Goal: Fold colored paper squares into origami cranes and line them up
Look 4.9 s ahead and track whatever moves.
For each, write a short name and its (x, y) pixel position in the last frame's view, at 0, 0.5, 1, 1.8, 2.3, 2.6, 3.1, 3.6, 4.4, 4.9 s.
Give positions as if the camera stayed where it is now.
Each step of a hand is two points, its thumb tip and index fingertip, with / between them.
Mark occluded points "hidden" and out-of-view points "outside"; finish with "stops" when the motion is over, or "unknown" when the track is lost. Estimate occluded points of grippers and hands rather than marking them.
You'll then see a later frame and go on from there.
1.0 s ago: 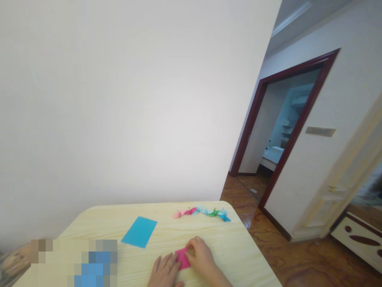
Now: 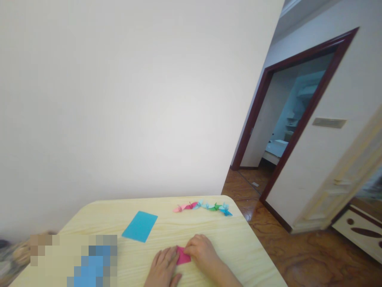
left hand: (177, 274)/(181, 254) (175, 274)/(182, 253) (175, 275)/(182, 252) (178, 268)/(182, 249) (174, 270)/(179, 247) (168, 273)/(181, 245) (165, 272)/(182, 250) (168, 278)/(182, 250) (172, 259)/(177, 258) (176, 264)/(187, 256)
right hand: (187, 251)/(183, 255) (185, 253)/(184, 255) (185, 252)/(184, 256) (183, 256)/(183, 256) (183, 257)/(183, 257) (183, 255)/(183, 256) (184, 257)/(184, 256) (195, 261)/(186, 255) (186, 259)/(183, 259) (185, 271)/(183, 266)

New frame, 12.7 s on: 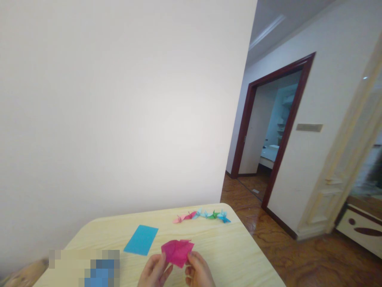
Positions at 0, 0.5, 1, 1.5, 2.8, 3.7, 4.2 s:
magenta origami paper: (177, 251) (178, 250) (179, 248) (177, 262) (167, 258) (178, 254) (181, 278)
right hand: (188, 251)/(188, 257) (185, 250)/(178, 260) (181, 248)/(180, 255) (182, 256)/(178, 263) (173, 286)/(173, 264) (178, 257)/(174, 265) (186, 258)/(184, 262)

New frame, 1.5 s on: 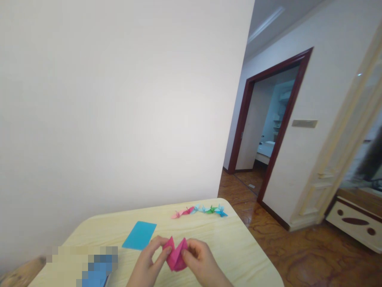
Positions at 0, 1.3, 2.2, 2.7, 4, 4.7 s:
magenta origami paper: (175, 255) (166, 252) (177, 248) (180, 270) (192, 279) (208, 283)
left hand: (171, 248)/(173, 249) (157, 237)/(158, 234) (174, 256)/(176, 248) (178, 256)/(179, 261) (182, 279)/(190, 267) (194, 282)/(194, 259)
right hand: (180, 249)/(177, 256) (172, 278)/(172, 257) (176, 251)/(173, 258) (184, 251)/(182, 255) (178, 247)/(175, 254) (216, 247)/(210, 249)

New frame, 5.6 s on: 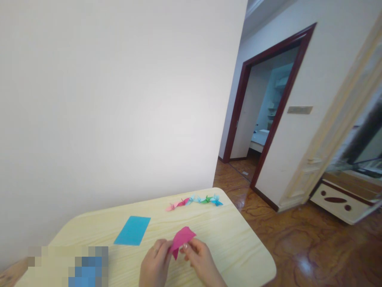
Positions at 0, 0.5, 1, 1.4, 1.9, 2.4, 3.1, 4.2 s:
magenta origami paper: (182, 238) (178, 234) (172, 252) (174, 267) (175, 262) (172, 243) (169, 250) (168, 249)
left hand: (170, 248)/(173, 245) (158, 252)/(164, 245) (170, 250)/(171, 245) (170, 250)/(171, 254) (165, 263)/(177, 254) (166, 260)/(169, 245) (163, 266)/(169, 248) (164, 264)/(166, 254)
right hand: (184, 242)/(181, 251) (180, 231)/(179, 239) (170, 248)/(166, 255) (178, 238)/(174, 235) (175, 231)/(175, 236) (170, 256)/(173, 248) (172, 260)/(170, 257) (172, 256)/(172, 256)

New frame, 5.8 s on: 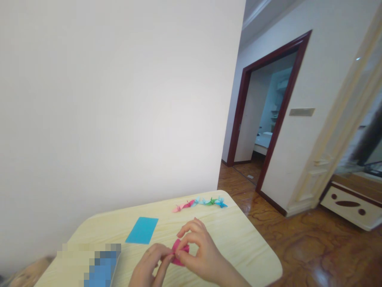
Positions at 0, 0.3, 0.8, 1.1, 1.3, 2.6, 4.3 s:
magenta origami paper: (179, 253) (173, 254) (169, 246) (170, 247) (171, 238) (176, 268) (181, 267)
right hand: (178, 254)/(178, 254) (189, 237)/(191, 242) (174, 255)/(170, 255) (171, 250)/(168, 253) (171, 250)/(168, 251) (177, 249)/(177, 251) (178, 240)/(177, 245)

